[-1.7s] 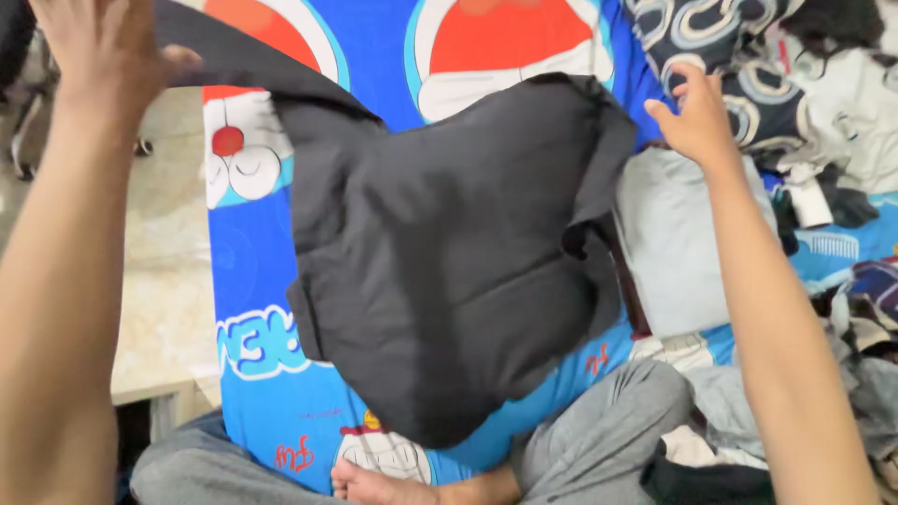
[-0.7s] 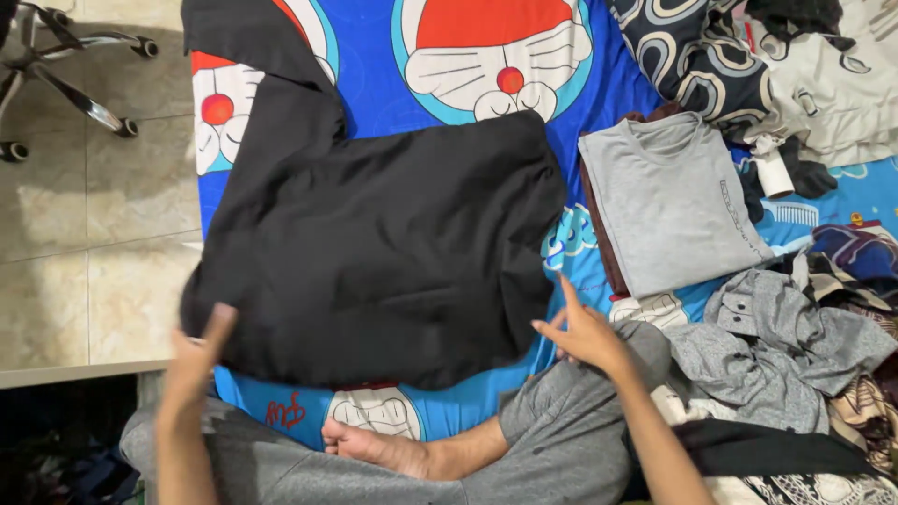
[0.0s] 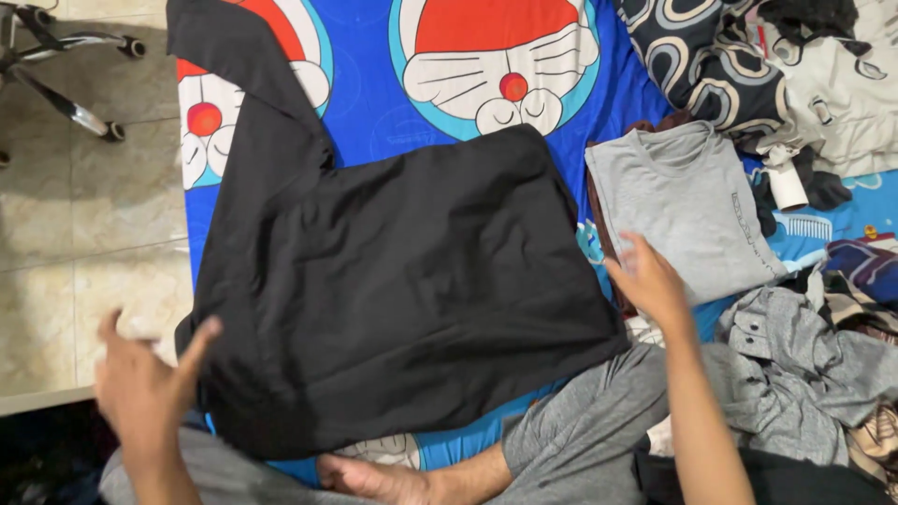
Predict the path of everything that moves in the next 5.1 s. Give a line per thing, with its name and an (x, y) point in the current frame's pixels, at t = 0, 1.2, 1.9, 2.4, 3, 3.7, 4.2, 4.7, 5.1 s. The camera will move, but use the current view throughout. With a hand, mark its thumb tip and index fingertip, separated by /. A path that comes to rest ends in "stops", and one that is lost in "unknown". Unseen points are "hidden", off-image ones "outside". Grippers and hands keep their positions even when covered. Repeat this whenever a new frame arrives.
black long-sleeved shirt: (400, 295) (400, 295) (372, 206) (382, 215) (383, 215) (391, 229) (414, 253) (395, 192) (395, 192)
left hand: (220, 329)/(121, 317) (275, 328)/(255, 320) (313, 349)/(292, 295) (339, 398)/(370, 397) (242, 277)/(198, 277) (195, 276)/(110, 275) (250, 114)/(236, 119) (285, 147)/(276, 128) (293, 245)/(264, 214)
right hand: (607, 262)/(625, 232) (457, 398)/(455, 351) (393, 303)/(404, 295) (393, 404)/(391, 337) (410, 472)/(423, 408) (586, 294)/(603, 279) (526, 116)/(540, 101) (526, 156)/(527, 129) (565, 247)/(592, 212)

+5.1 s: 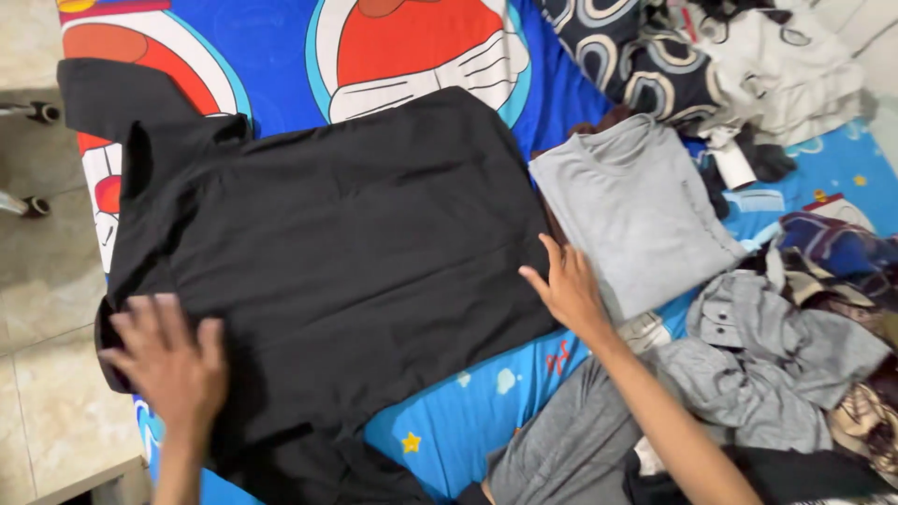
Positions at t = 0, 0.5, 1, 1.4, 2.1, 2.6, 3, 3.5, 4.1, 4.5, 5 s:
white lint roll: (734, 166) (734, 166) (698, 176) (789, 204) (811, 192) (739, 206) (818, 157) (307, 435) outside outside (326, 490)
light blue lint roller handle: (759, 238) (759, 238) (759, 238) (759, 238) (759, 238) (801, 219) (860, 192) (413, 378) (432, 413) (416, 473) (450, 479)
left hand: (226, 327)/(185, 299) (327, 358)/(295, 301) (520, 373)/(530, 351) (538, 362)/(548, 344) (497, 375)/(505, 356) (481, 383)/(485, 362) (450, 375)/(442, 345) (326, 442)/(307, 387) outside/(246, 489) outside outside/(269, 436)
right hand: (525, 273)/(547, 233) (579, 282)/(584, 255) (687, 187)/(727, 174) (764, 214)/(793, 212) (774, 199)/(808, 206) (725, 212)/(735, 224) (780, 191)/(828, 167) (402, 418)/(376, 364) (465, 392)/(546, 314) (486, 435)/(475, 433) (418, 504)/(413, 428)

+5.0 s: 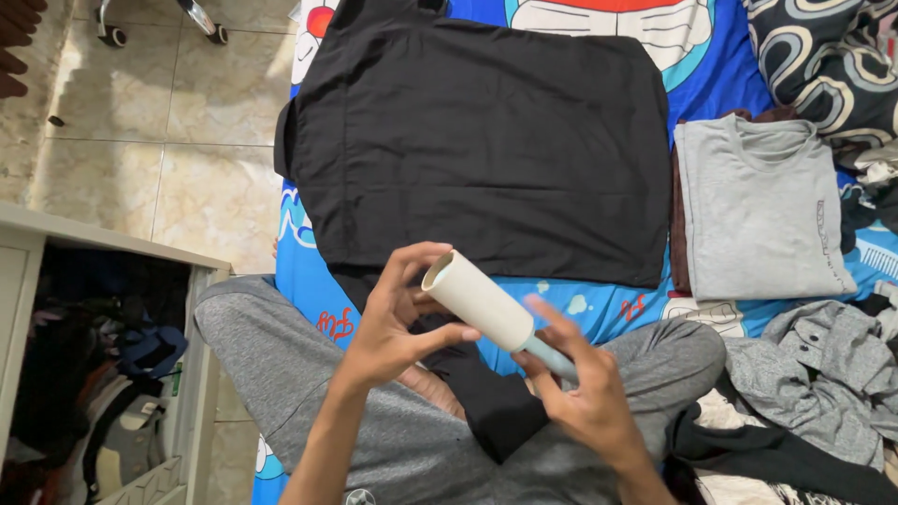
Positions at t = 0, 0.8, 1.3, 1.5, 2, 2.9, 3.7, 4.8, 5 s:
white lint roll: (478, 302) (517, 329) (519, 330) (524, 334) (527, 328) (529, 328) (539, 329) (541, 350) (546, 352)
light blue lint roller handle: (547, 356) (587, 454) (572, 452) (575, 452) (565, 454) (553, 440) (552, 434) (598, 474) (602, 482)
left hand: (473, 342)/(446, 248) (483, 311)/(482, 292) (478, 294)/(483, 278) (483, 296)/(490, 285) (487, 289)/(491, 273) (488, 288)/(498, 277) (500, 293)/(509, 281) (487, 356)/(500, 302) (500, 376)/(507, 309)
right hand: (519, 362)/(535, 303) (532, 389)/(515, 335) (512, 399)/(523, 321) (505, 395)/(527, 309) (505, 390)/(530, 311) (504, 389)/(543, 310) (506, 388)/(553, 307) (540, 410)/(526, 343) (543, 417)/(527, 344)

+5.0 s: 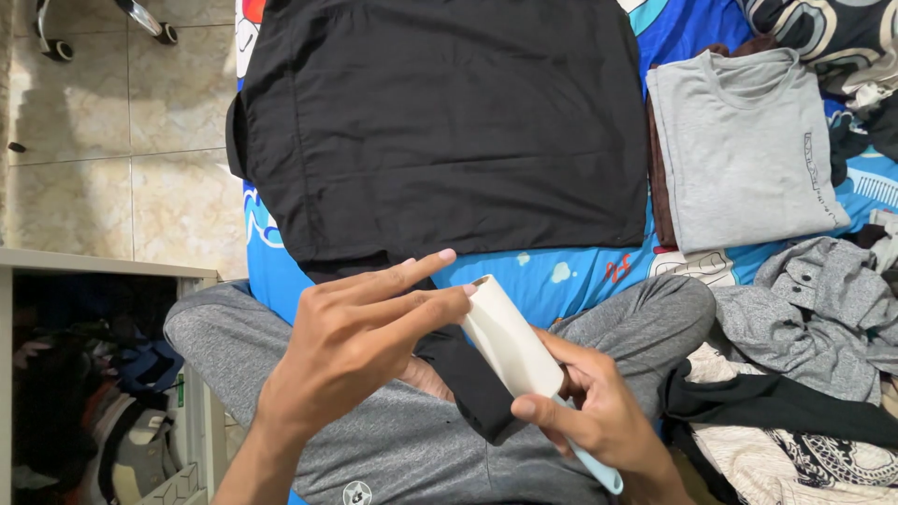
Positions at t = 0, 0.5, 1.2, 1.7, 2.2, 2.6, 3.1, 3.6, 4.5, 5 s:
white lint roll: (512, 338) (519, 354) (511, 353) (505, 339) (512, 294) (528, 283) (530, 266) (531, 252) (538, 249) (558, 243)
light blue lint roller handle: (592, 460) (603, 476) (595, 467) (576, 459) (545, 399) (544, 395) (534, 369) (535, 354) (534, 345) (546, 328)
white lint roller sheet: hidden hidden hidden hidden (465, 278) (472, 274) (469, 271) (448, 278) (422, 289) (314, 254)
left hand: (458, 370)/(458, 300) (459, 380)/(461, 313) (446, 369)/(447, 309) (451, 318)/(463, 298) (452, 303)/(439, 294) (452, 274)/(418, 267) (432, 278)/(416, 267) (387, 285)/(375, 280) (321, 287)/(313, 278) (194, 281)/(184, 272)
right hand: (517, 404)/(502, 330) (525, 425)/(510, 339) (520, 419)/(499, 342) (514, 389)/(487, 344) (563, 311)/(485, 310) (562, 298)/(490, 318) (561, 283)/(500, 302) (566, 271)/(522, 288) (576, 271)/(522, 301) (580, 262)/(518, 246)

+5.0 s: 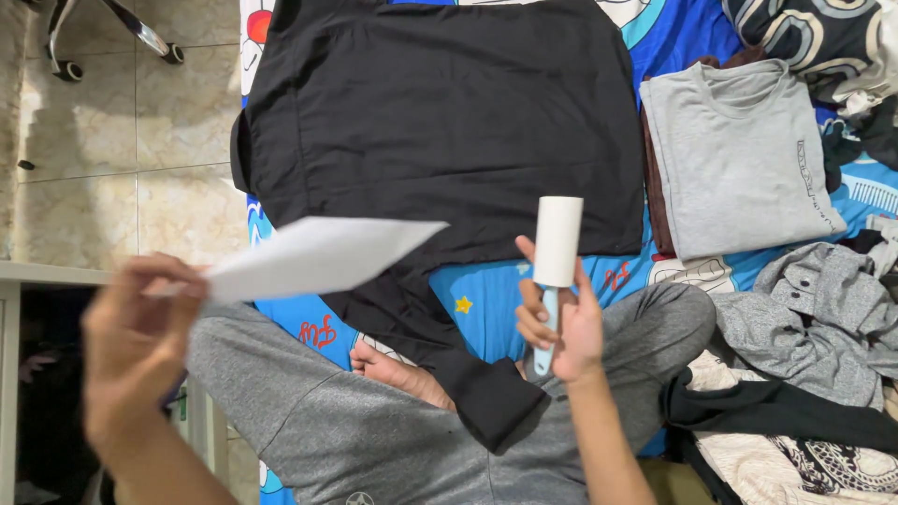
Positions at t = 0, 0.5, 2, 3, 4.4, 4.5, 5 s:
white lint roll: (557, 241) (519, 259) (524, 172) (670, 86) (662, 170) (673, 168) (440, 198)
light blue lint roller handle: (547, 325) (539, 308) (526, 225) (661, 145) (670, 224) (661, 225) (456, 247)
white lint roller sheet: (316, 257) (78, 187) hidden hidden hidden hidden hidden
left hand: (198, 285)/(188, 275) (102, 262)/(26, 242) (369, 283)/(309, 212) (316, 74)/(275, 62) (319, 271)/(279, 247) (308, 272)/(273, 247) (347, 276)/(338, 238)
right hand: (579, 259)/(517, 245) (519, 303)/(518, 282) (517, 231)/(526, 242) (642, 152)/(671, 145) (652, 241)/(675, 240) (633, 233)/(657, 239) (450, 263)/(468, 263)

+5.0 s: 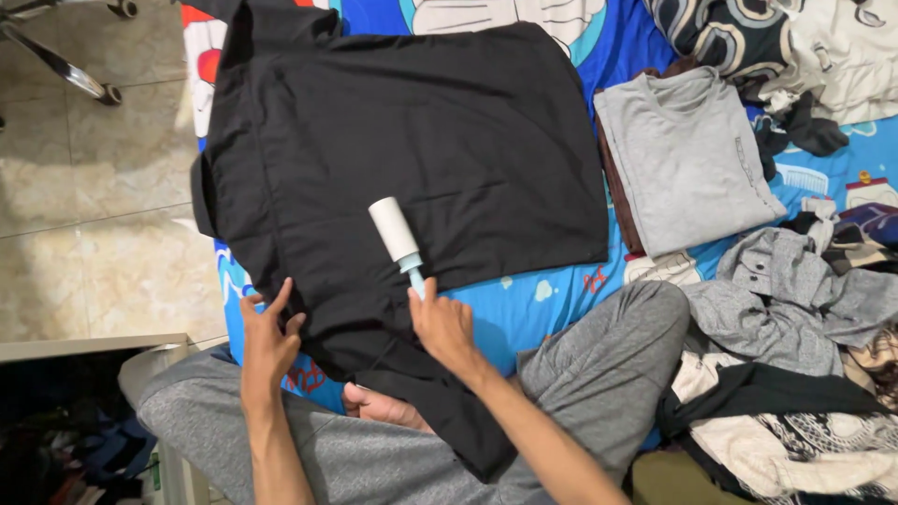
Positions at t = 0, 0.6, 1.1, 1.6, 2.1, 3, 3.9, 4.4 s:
white lint roll: (393, 229) (518, 209) (562, 222) (599, 196) (630, 213) (675, 201) (401, 194) (408, 160)
light blue lint roller handle: (415, 276) (513, 264) (562, 269) (591, 250) (633, 260) (662, 257) (427, 249) (428, 208)
left hand: (302, 320)/(288, 281) (281, 281)/(206, 260) (264, 220)/(248, 192) (258, 221)/(239, 195) (256, 221)/(237, 195) (248, 221)/(229, 203) (234, 201)/(207, 213) (232, 201)/(218, 217)
right hand: (410, 294)/(429, 291) (502, 280)/(517, 279) (548, 282)/(564, 285) (579, 263)/(593, 264) (620, 280)/(624, 283) (642, 264)/(634, 284) (423, 258)/(439, 263) (421, 217)/(438, 224)

